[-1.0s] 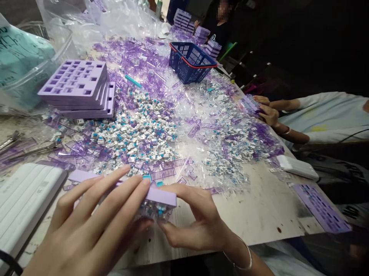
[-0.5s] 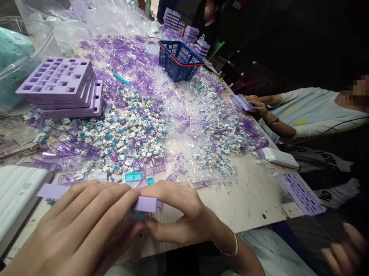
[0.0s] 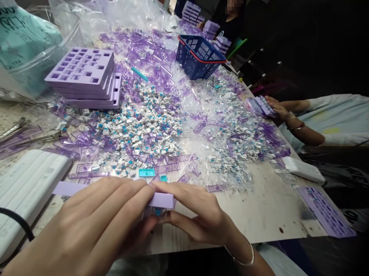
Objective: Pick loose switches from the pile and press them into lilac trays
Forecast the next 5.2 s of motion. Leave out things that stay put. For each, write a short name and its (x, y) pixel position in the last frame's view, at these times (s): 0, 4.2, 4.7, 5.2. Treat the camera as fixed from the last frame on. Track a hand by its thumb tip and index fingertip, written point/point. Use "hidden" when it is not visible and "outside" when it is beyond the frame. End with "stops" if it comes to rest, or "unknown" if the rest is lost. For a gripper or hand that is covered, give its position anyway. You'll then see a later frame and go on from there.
lilac tray filled with blue switches: (115, 201) hidden hidden (161, 201)
clear keycap: hidden hidden (186, 181) (194, 198)
right hand: (163, 215)/(152, 185) (205, 185)/(201, 176) (189, 184)/(186, 178) (197, 205)/(194, 195)

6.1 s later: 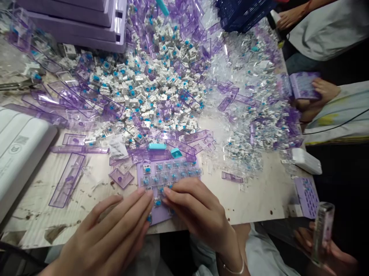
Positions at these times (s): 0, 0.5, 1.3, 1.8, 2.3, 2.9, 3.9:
lilac tray filled with blue switches: (168, 188) (168, 188) (169, 188) (168, 190) (166, 195) (158, 247) hidden
left hand: (142, 222)/(154, 209) (145, 230)/(159, 208) (148, 234)/(161, 209) (144, 226)/(164, 203) unknown
right hand: (169, 200)/(162, 195) (174, 199)/(161, 192) (172, 190)/(163, 192) (168, 194)/(165, 195) (167, 199)/(162, 193) (161, 260)/(156, 249) (165, 240)/(190, 197)

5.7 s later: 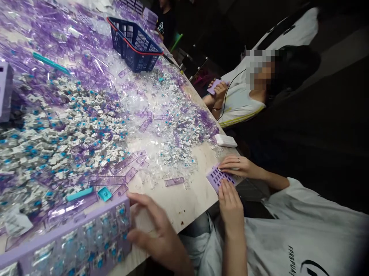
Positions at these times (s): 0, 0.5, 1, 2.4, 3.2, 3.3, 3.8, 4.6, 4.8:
lilac tray filled with blue switches: (72, 245) (74, 250) (77, 256) (71, 270) (67, 267) (64, 267) (64, 268) (70, 258) (69, 256)
clear keycap: hidden (164, 171) (141, 215) hidden hidden hidden hidden hidden hidden
right hand: (200, 195)/(196, 185) (166, 174)/(162, 169) (148, 212)/(146, 202) (91, 269)/outside outside/(124, 193) outside/(122, 194) (77, 275)/(122, 198) (79, 270)/(126, 189) (82, 265)/(123, 203)

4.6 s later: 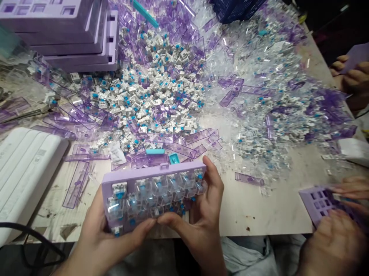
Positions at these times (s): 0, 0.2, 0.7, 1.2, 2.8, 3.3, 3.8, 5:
lilac tray filled with blue switches: (153, 198) (153, 196) (151, 192) (149, 191) (135, 199) (141, 167) outside (301, 90)
left hand: (155, 208)/(135, 182) (153, 210)/(131, 184) (151, 200)/(134, 181) (148, 203)/(139, 181) unknown
right hand: (158, 210)/(205, 160) (159, 208)/(214, 174) (164, 204)/(155, 201) (166, 198)/(156, 200) (177, 210)/(202, 171) (368, 256)/outside unknown

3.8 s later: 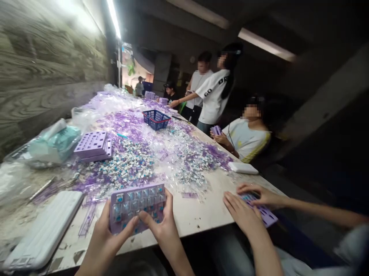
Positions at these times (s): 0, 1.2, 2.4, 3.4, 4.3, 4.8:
lilac tray filled with blue switches: (138, 207) (162, 157) (151, 170) hidden (130, 156) (124, 156)
left hand: (137, 211)/(125, 199) (159, 158)/(151, 150) (146, 173)/(141, 166) unknown

